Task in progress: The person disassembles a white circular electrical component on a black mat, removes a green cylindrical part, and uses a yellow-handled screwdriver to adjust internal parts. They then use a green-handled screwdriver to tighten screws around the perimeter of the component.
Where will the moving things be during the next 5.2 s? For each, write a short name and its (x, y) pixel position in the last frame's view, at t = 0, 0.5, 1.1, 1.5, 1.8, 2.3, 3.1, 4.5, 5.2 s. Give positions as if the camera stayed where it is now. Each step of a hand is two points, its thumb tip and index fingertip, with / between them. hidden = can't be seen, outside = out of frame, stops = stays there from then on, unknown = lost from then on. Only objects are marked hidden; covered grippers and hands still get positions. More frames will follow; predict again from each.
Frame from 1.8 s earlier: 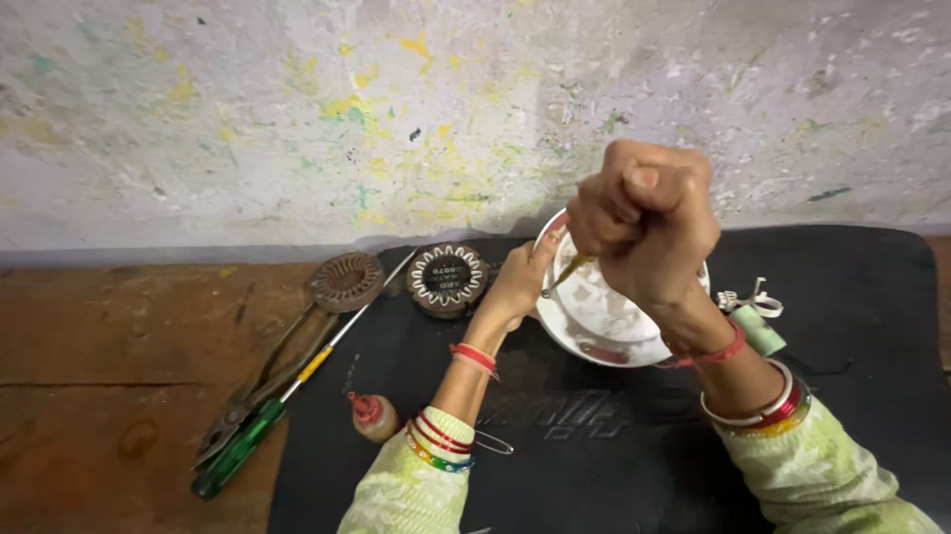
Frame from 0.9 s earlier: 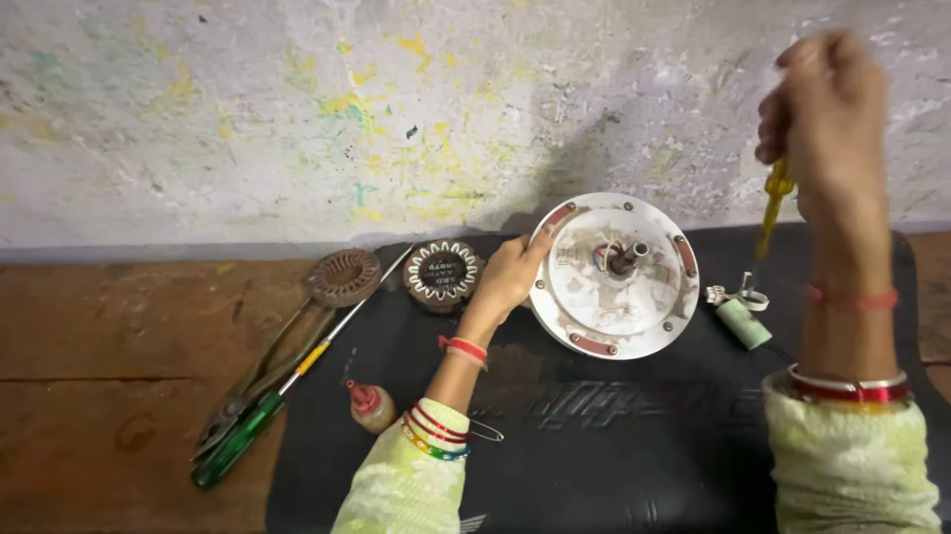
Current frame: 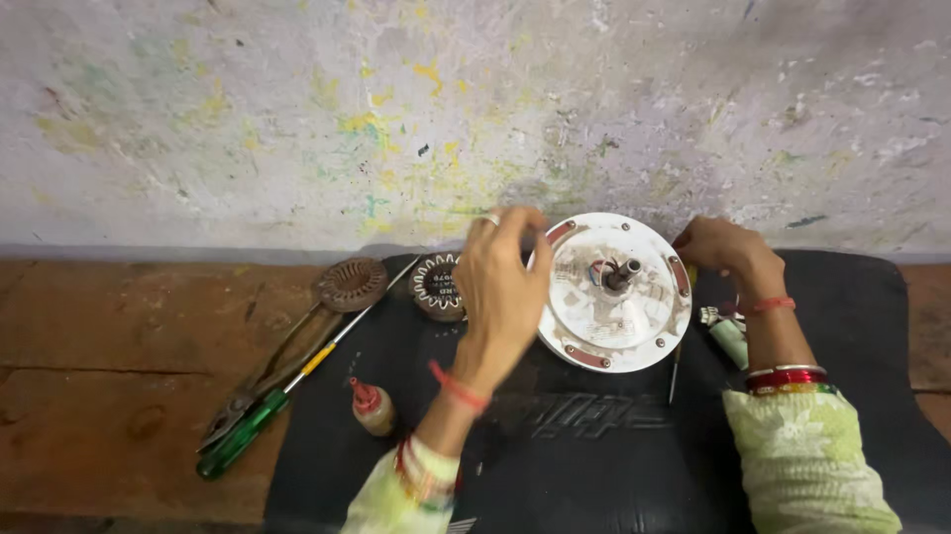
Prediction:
yellow-handled screwdriver: (688, 297) (681, 285) (667, 316) stops
long green-handled screwdriver: (314, 365) (314, 365) (312, 362) (286, 420) (202, 487) (431, 342) (599, 129) (598, 135) (586, 153)
left hand: (542, 231)/(541, 220) (267, 326)/(262, 324) (293, 397)/(291, 370) (266, 455)/(253, 447) (222, 506)/(218, 492) (390, 363)/(391, 338) (523, 253)/(526, 232) (529, 258)/(537, 239) (527, 259)/(534, 240)
right hand: (671, 261)/(672, 251) (666, 240)/(671, 238) (674, 233)/(677, 229) (663, 192)/(666, 186) (647, 161)/(651, 153) (433, 357)/(422, 311) (603, 157)/(578, 194) (603, 163)/(577, 197) (588, 179)/(565, 216)

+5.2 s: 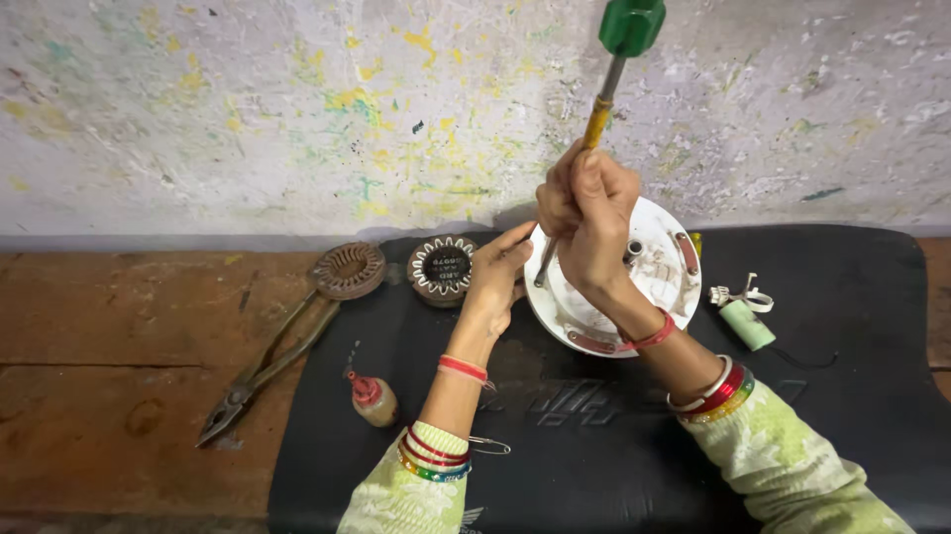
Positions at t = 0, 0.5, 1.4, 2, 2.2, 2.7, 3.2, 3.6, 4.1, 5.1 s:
long green-handled screwdriver: (596, 128) (581, 130) (546, 165) (516, 177) (542, 159) (473, 134) (561, 97) (783, 122) (853, 149) (894, 191)
left hand: (531, 245)/(538, 225) (496, 194)/(519, 181) (537, 20)/(571, 71) (481, 20)/(521, 77) outside/(595, 50) (457, 28)/(486, 7) (576, 110)/(594, 94) (617, 233)/(583, 181) (621, 276)/(619, 242) (620, 276)/(614, 243)
right hand: (597, 158)/(571, 199) (585, 157)/(561, 199) (537, 197)/(532, 240) (534, 199)/(546, 241) (545, 191)/(539, 239) (513, 208)/(520, 234) (568, 158)/(550, 157) (819, 113)/(750, 166) (928, 121)/(834, 207) outside/(871, 254)

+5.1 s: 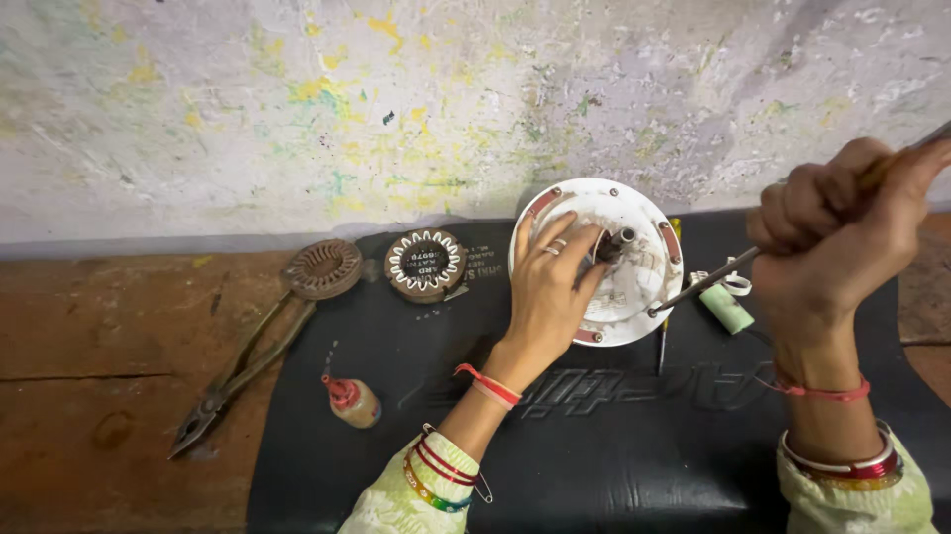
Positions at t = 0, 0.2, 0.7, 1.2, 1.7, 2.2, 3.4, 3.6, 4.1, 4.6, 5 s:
white round fan motor housing: (599, 263) (598, 263) (599, 263) (598, 264) (605, 262) (600, 264) (602, 266) (588, 269) (547, 272) (540, 268) (540, 268)
long green-handled screwdriver: (877, 172) (878, 178) (869, 207) (820, 204) (755, 176) (705, 222) (699, 233) (680, 235) (646, 255) (748, 200) (697, 212)
left hand: (604, 266)/(597, 232) (605, 267)/(600, 232) (604, 268)/(599, 233) (612, 276)/(599, 237) (570, 237)/(550, 199) (548, 244)/(522, 249) (544, 234)/(518, 243) (530, 233)/(493, 239) (489, 222)/(465, 230) (632, 300)/(633, 291) (660, 310)/(669, 319)
right hand: outside/(853, 236) (946, 165)/(846, 234) (935, 208)/(835, 266) (890, 186)/(809, 259) (749, 166)/(729, 176) (693, 204)/(694, 213) (685, 211)/(687, 218) (673, 220)/(672, 231) (636, 234)/(631, 251) (773, 172)/(743, 189) (728, 196)/(684, 185)

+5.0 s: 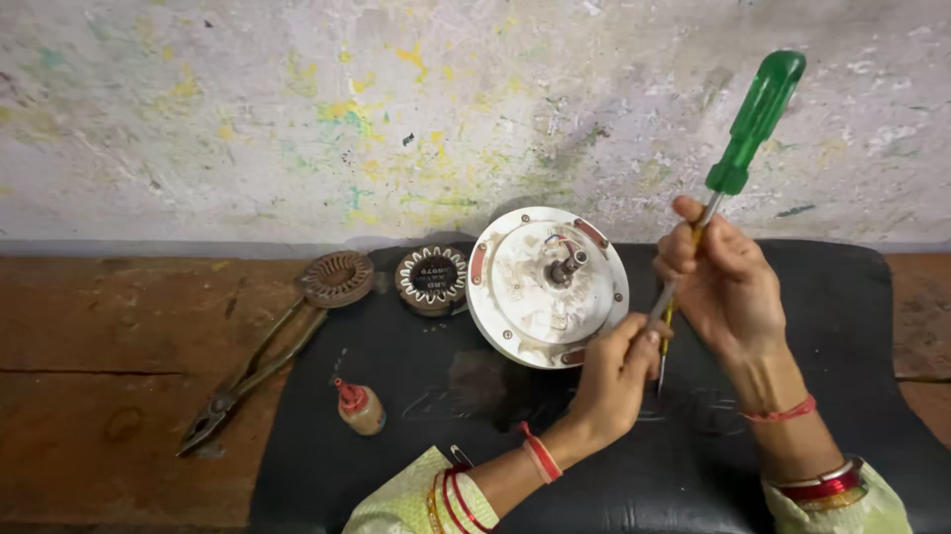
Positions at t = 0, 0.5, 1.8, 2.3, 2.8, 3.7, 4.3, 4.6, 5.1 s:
long green-handled screwdriver: (695, 237) (680, 257) (868, 241) (873, 238) (868, 243) (875, 210) (796, 277) (811, 263) (728, 401)
left hand: (658, 330)/(667, 339) (650, 328)/(656, 358) (517, 231)/(474, 210) (525, 236)/(487, 217) (521, 237)/(490, 226) (518, 238)/(494, 224) (512, 236)/(497, 232) (481, 238)/(477, 223) (481, 230)/(483, 220)
right hand: (724, 223)/(683, 211) (696, 237)/(671, 226) (945, 253)/(829, 281) (914, 254)/(829, 270) (901, 264)/(815, 278) outside/(898, 151) (852, 239)/(822, 208) (753, 281)/(746, 248) (635, 439)/(660, 392)

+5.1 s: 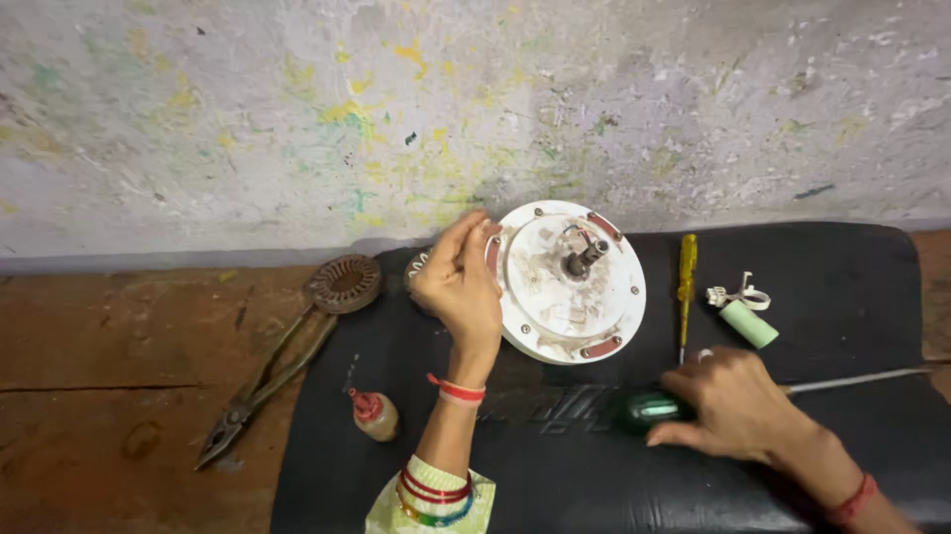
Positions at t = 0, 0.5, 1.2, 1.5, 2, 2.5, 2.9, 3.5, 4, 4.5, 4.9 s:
white round fan motor housing: (566, 282) (565, 283) (565, 283) (560, 280) (566, 281) (558, 282) (569, 294) (570, 278) (575, 260) (566, 247) (567, 250)
yellow-handled screwdriver: (685, 297) (685, 305) (697, 267) (670, 287) (668, 317) (681, 330) (681, 330) (681, 330) (681, 330) (681, 330) (671, 321)
left hand: (479, 230)/(481, 220) (497, 227)/(460, 203) (575, 272)/(542, 225) (541, 248)/(525, 216) (517, 236)/(511, 215) (497, 242)/(505, 215) (496, 260)/(504, 236) (487, 266)/(479, 252) (596, 296)/(531, 224) (567, 271)/(571, 232) (593, 286)/(563, 229)
right hand: (647, 438)/(672, 389) (667, 287)/(691, 260) (698, 234)/(716, 191) (663, 256)/(677, 208) (653, 276)/(660, 250) (663, 241)/(626, 240) (698, 225)/(643, 241) (647, 323)/(661, 211) (624, 284)/(660, 216) (616, 271)/(638, 224) (642, 310)/(676, 280)

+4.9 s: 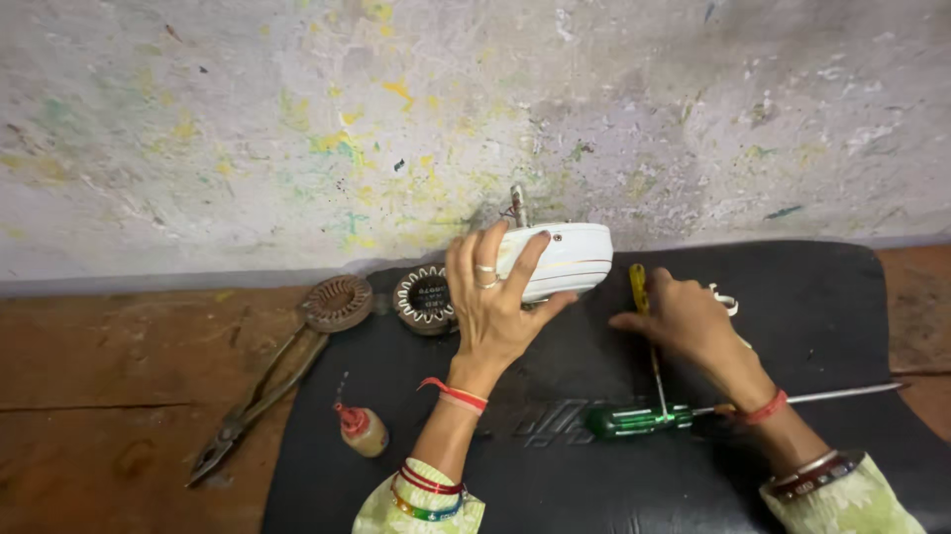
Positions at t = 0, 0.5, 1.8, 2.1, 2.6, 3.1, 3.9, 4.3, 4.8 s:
yellow-handled screwdriver: (648, 326) (747, 173) (697, 166) (722, 189) (666, 174) (697, 162) (689, 175) (650, 212) (639, 261)
left hand: (572, 295)/(542, 241) (575, 301)/(553, 247) stops
right hand: (624, 318)/(655, 289) (760, 167)/(742, 165) (688, 178)/(691, 153) (798, 149)/(734, 114) (695, 117)/(681, 127) (840, 106)/(803, 102) (795, 123)/(804, 80) (746, 168)/(770, 145) (876, 294)/(759, 288)

